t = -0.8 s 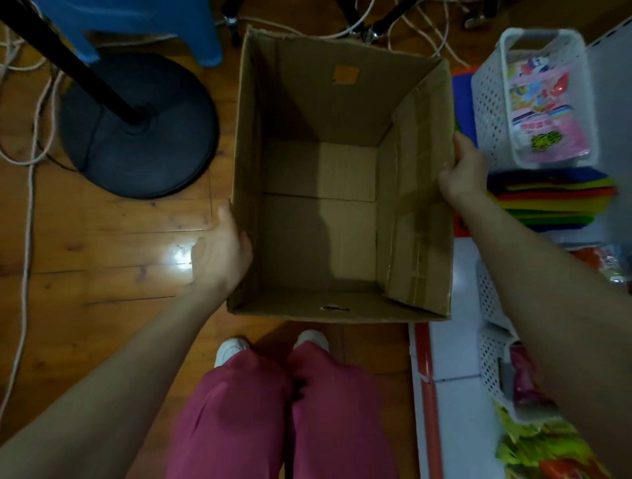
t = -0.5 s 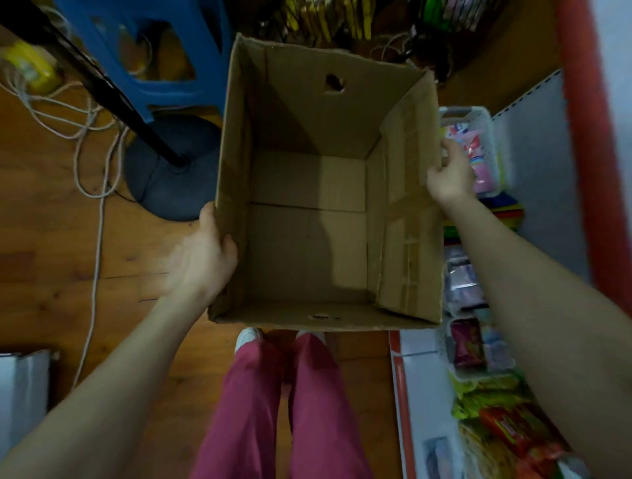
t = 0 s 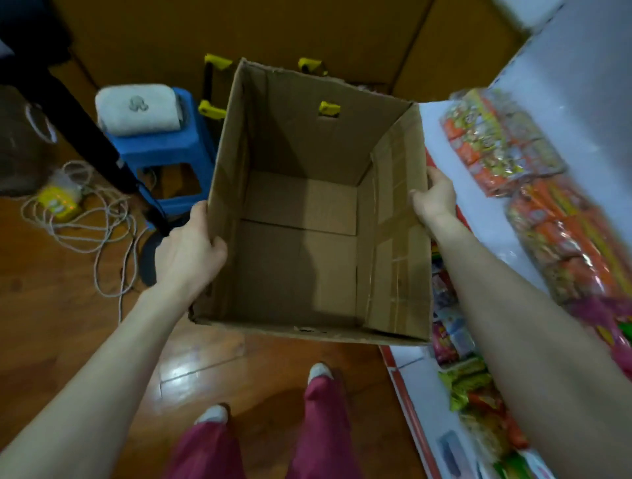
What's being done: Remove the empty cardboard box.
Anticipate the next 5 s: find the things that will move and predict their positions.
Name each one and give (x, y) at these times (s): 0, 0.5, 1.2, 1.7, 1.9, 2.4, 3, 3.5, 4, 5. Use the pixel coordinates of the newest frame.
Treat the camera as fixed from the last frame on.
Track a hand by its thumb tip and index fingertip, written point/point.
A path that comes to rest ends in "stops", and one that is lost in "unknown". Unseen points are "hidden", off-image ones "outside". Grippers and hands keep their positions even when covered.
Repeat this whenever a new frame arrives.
empty brown cardboard box: (316, 207) (432, 407) hidden hidden hidden hidden hidden hidden hidden hidden
left hand: (215, 231)/(203, 193) (294, 305)/(312, 235) unknown
right hand: (413, 187)/(419, 166) outside unknown

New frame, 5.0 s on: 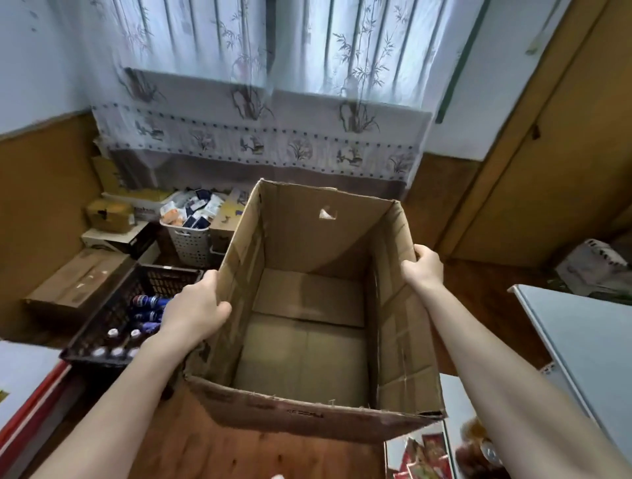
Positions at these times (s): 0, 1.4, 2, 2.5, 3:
empty brown cardboard box: (321, 308) (255, 160) (251, 176) (253, 170) (251, 167)
left hand: (222, 299)/(218, 278) (222, 168)/(214, 163) (226, 189)/(214, 185) (232, 180)/(220, 180) (251, 178)/(239, 181)
right hand: (406, 262)/(412, 245) (280, 144)/(282, 141) (268, 161)/(269, 158) (274, 160)/(272, 158) (262, 151)/(257, 148)

